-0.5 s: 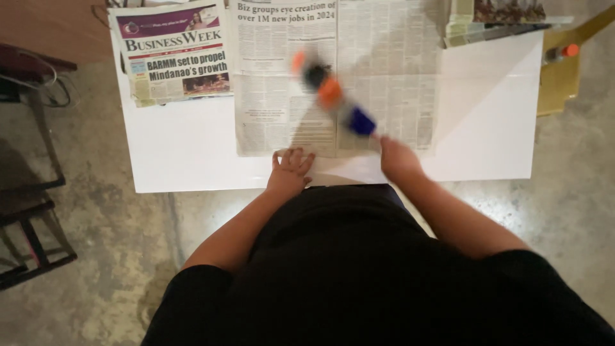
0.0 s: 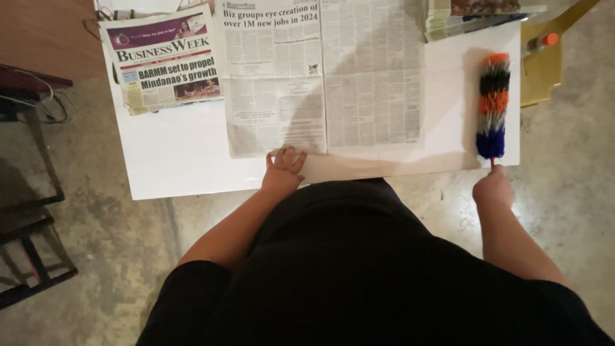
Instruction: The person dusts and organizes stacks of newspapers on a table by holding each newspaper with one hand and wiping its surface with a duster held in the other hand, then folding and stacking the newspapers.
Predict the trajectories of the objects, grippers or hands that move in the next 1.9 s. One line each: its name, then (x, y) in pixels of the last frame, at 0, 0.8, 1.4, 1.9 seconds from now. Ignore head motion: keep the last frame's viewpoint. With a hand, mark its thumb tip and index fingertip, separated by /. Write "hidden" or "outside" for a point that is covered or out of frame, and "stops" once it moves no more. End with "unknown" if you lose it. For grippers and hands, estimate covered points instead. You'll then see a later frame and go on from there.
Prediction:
orange, black and blue duster: (494, 108) (500, 91) stops
left hand: (304, 178)/(304, 153) (376, 143)/(376, 109) (370, 138)/(378, 117) (385, 106)/(373, 99)
right hand: (490, 178)/(493, 173) (392, 112)/(409, 82) (406, 102)/(423, 89) (405, 102)/(407, 102)

